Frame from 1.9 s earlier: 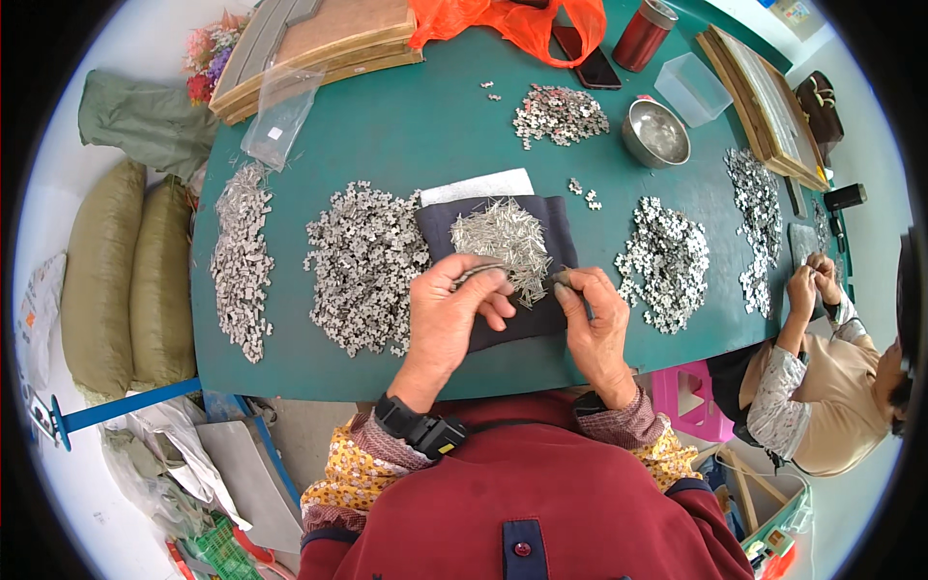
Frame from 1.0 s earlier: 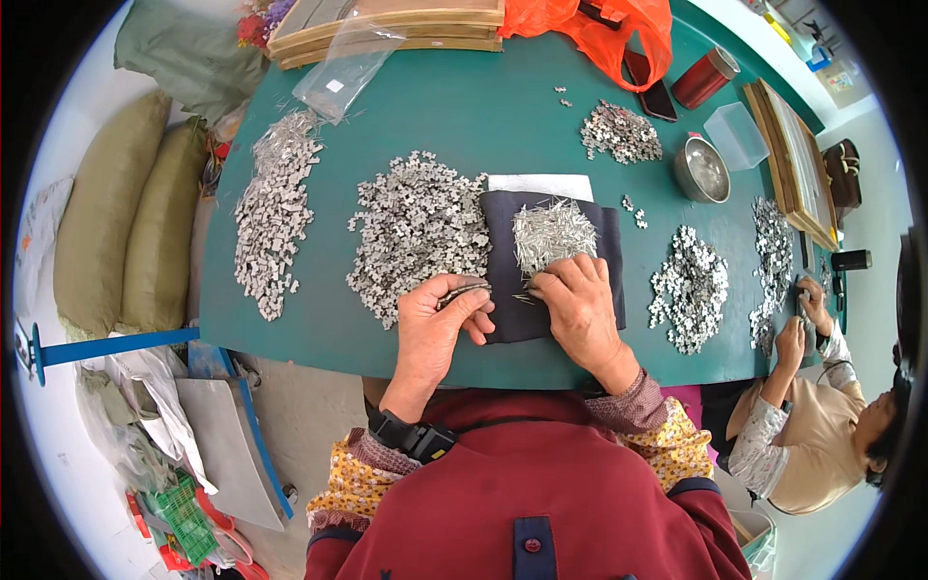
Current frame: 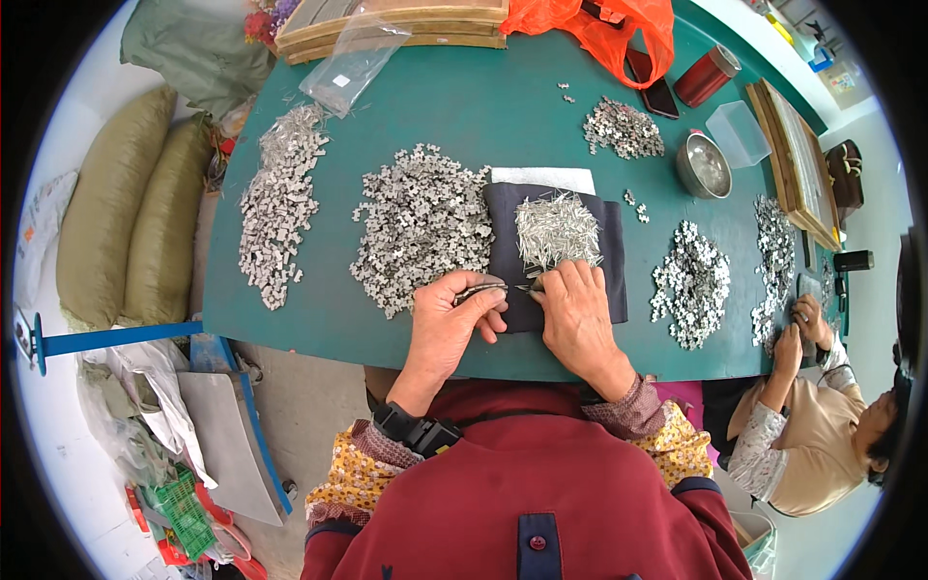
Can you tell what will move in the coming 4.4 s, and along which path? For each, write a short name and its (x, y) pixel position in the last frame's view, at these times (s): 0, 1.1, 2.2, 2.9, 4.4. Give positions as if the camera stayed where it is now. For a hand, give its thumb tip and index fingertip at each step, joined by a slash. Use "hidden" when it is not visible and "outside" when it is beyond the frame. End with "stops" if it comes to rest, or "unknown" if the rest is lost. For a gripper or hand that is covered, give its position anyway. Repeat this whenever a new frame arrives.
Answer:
silver metal link strip: (481, 287) (507, 296) (500, 302) (480, 300) (500, 304)
dark metal link-holding jig: (478, 289) (504, 296) (497, 304) (477, 302) (497, 304)
left hand: (497, 291)/(501, 285) (516, 301)/(520, 297) (510, 306)/(516, 302) (494, 303)/(497, 303) (512, 308)/(516, 306)
right hand: (544, 294)/(546, 288) (547, 292)/(534, 274) (544, 326)/(526, 303) (545, 287)/(549, 281) (543, 298)/(547, 291)

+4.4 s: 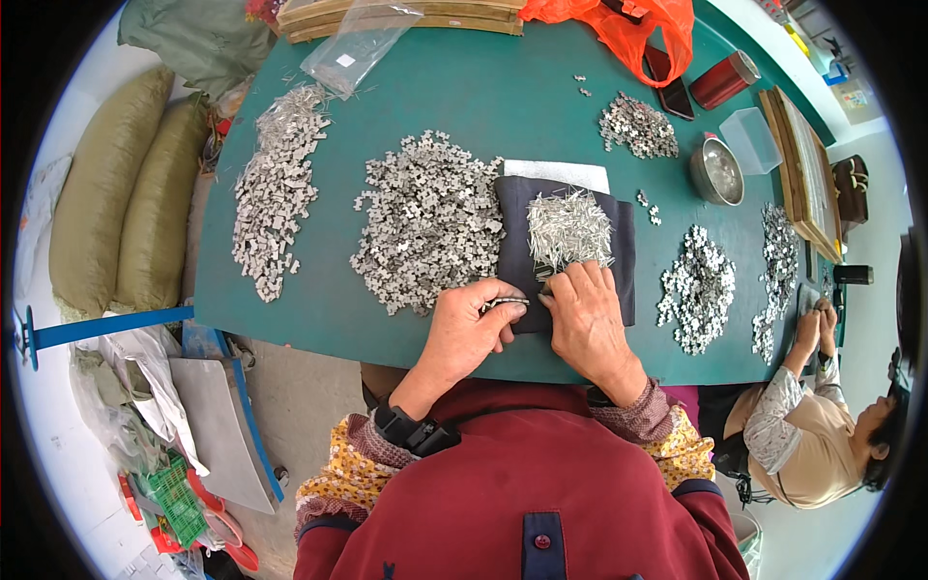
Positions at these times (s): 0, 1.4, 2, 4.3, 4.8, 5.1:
silver metal link strip: (506, 302) (524, 300) (525, 300) hidden (489, 296) (486, 296)
dark metal link-holding jig: (503, 302) (521, 300) (522, 302) hidden (487, 296) (483, 297)
left hand: (518, 306)/(522, 304) (541, 304)/(545, 304) (543, 304)/(547, 306) unknown
right hand: (550, 297)/(555, 290) (547, 289)/(546, 291) (548, 289)/(548, 291) (544, 281)/(543, 271) (541, 297)/(542, 289) (532, 293)/(531, 283)

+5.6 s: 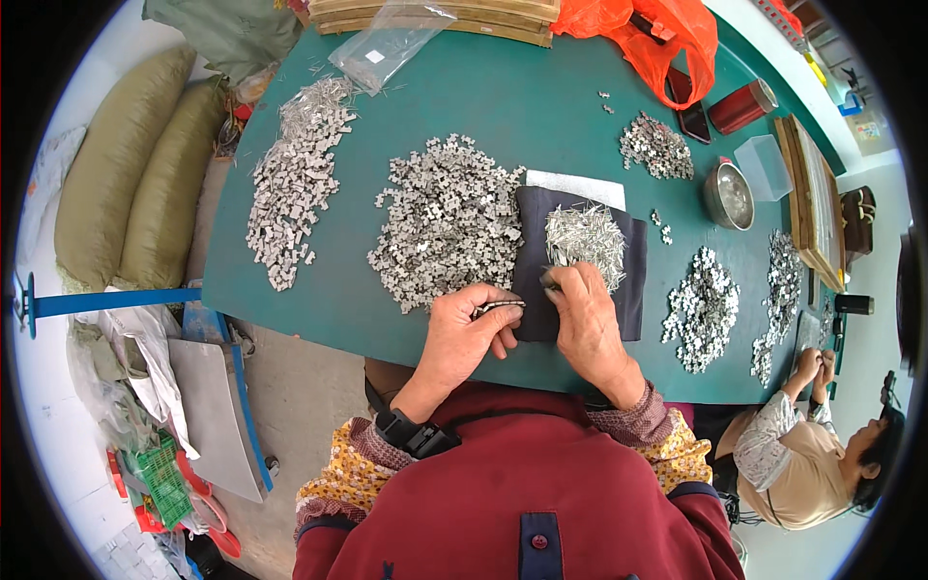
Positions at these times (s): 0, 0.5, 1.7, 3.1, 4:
silver metal link strip: (502, 303) (533, 315) (534, 316) (544, 326) (534, 136)
dark metal link-holding jig: (499, 304) (525, 315) (523, 316) (537, 312) (427, 368)
left hand: (515, 307)/(519, 307) (540, 319)/(543, 321) (544, 320)/(546, 328) (551, 333)/(557, 304) (432, 374)/(444, 353)
right hand: (551, 297)/(549, 284) (553, 304)/(556, 301) (551, 330)/(553, 311) (562, 325)/(565, 300) (543, 139)/(551, 133)

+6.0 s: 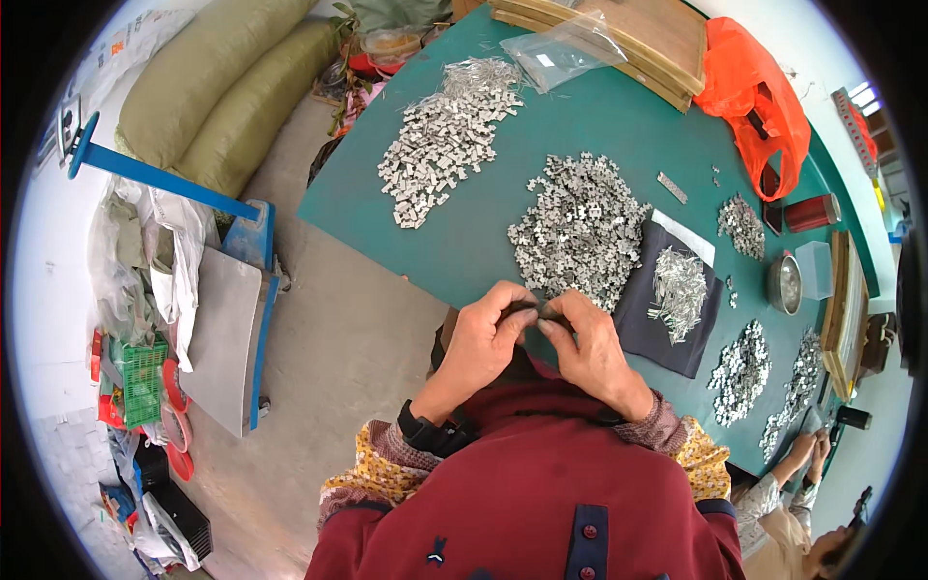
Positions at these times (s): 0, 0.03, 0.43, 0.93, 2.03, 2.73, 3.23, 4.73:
dark metal link-holding jig: (525, 307) (525, 306) (483, 294) (489, 305) (488, 308) (488, 311) (497, 314) (501, 310)
left hand: (531, 313)/(531, 307) (532, 313)/(532, 305) (500, 296)/(505, 290) (500, 307)/(504, 301) (499, 311)/(503, 305) (499, 315)/(504, 307) (511, 319)/(515, 312) (509, 314)/(515, 308)
right hand: (547, 324)/(550, 316) (548, 322)/(551, 315) (552, 289)/(549, 281) (546, 304)/(545, 298) (542, 320)/(546, 318) (538, 320)/(547, 321) (538, 314)/(543, 305) (572, 327)/(557, 319)

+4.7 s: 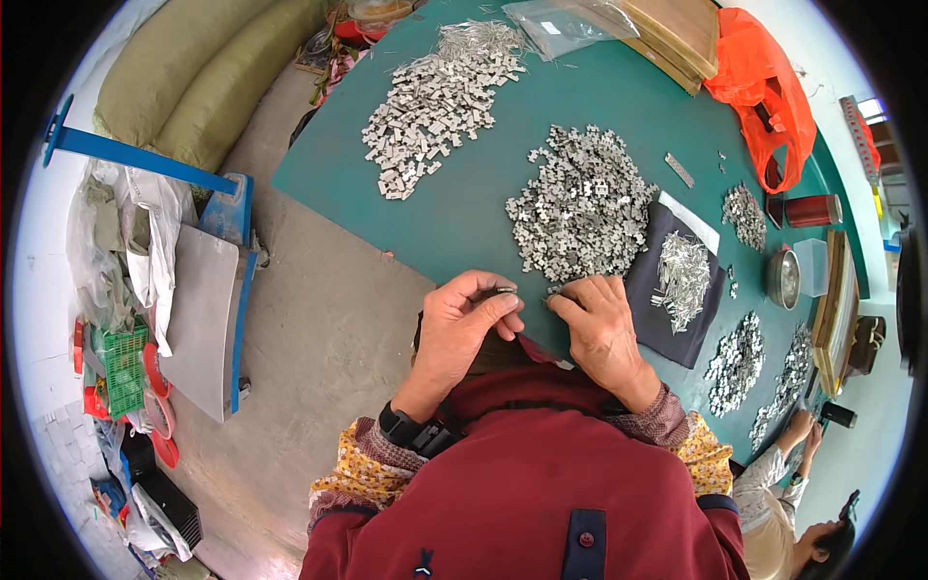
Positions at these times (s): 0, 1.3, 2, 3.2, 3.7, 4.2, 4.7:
dark metal link-holding jig: (497, 291) (504, 301) (547, 297) (493, 278) (509, 291) (529, 295) (489, 277)
left hand: (507, 297)/(512, 290) (520, 305)/(523, 301) (561, 302)/(562, 296) (502, 285)/(510, 274) (519, 295)/(525, 290) (537, 299)/(542, 297) (503, 279)/(509, 274)
right hand: (572, 311)/(557, 302) (572, 304)/(579, 300) (578, 303)/(585, 299) (575, 310)/(579, 302) (551, 300)/(558, 286) (558, 305)/(560, 289) (580, 283)/(572, 268)

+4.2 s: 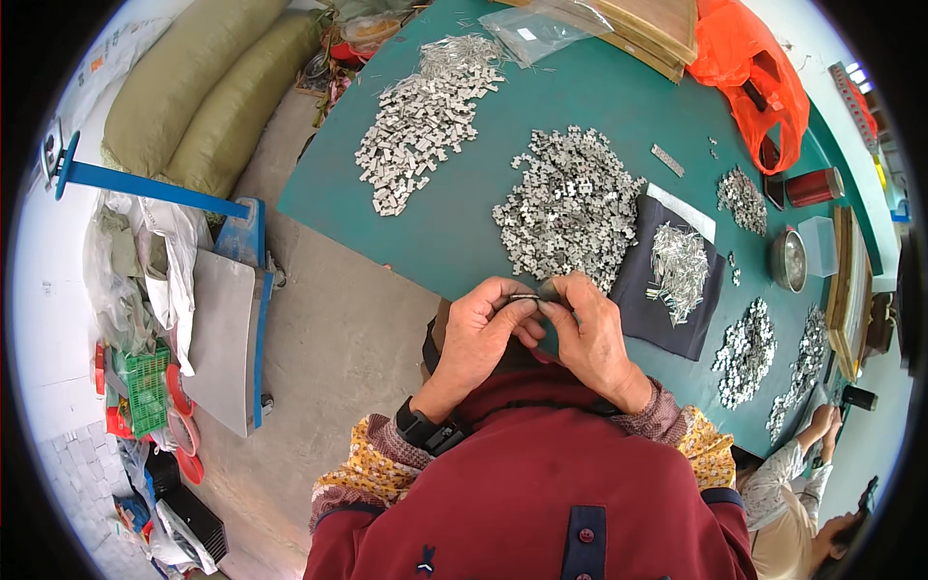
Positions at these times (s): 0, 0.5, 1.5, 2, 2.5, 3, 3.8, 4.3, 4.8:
dark metal link-holding jig: (521, 297) (482, 282) (493, 293) (499, 297) (497, 297) (525, 304) (556, 306) (564, 304) (563, 303)
left hand: (529, 300)/(534, 298) (495, 283)/(502, 278) (506, 296)/(511, 288) (511, 301)/(515, 294) (509, 300)/(514, 294) (534, 309)/(540, 305) (564, 311)/(571, 307) (575, 312)/(579, 306) (573, 310)/(576, 304)
right hand: (551, 305)/(550, 289) (571, 282)/(561, 268) (549, 306)/(552, 296) (558, 305)/(553, 297) (545, 308)/(549, 296) (556, 310)/(557, 298) (654, 319)/(653, 288) (662, 339)/(659, 312) (663, 340)/(657, 312)

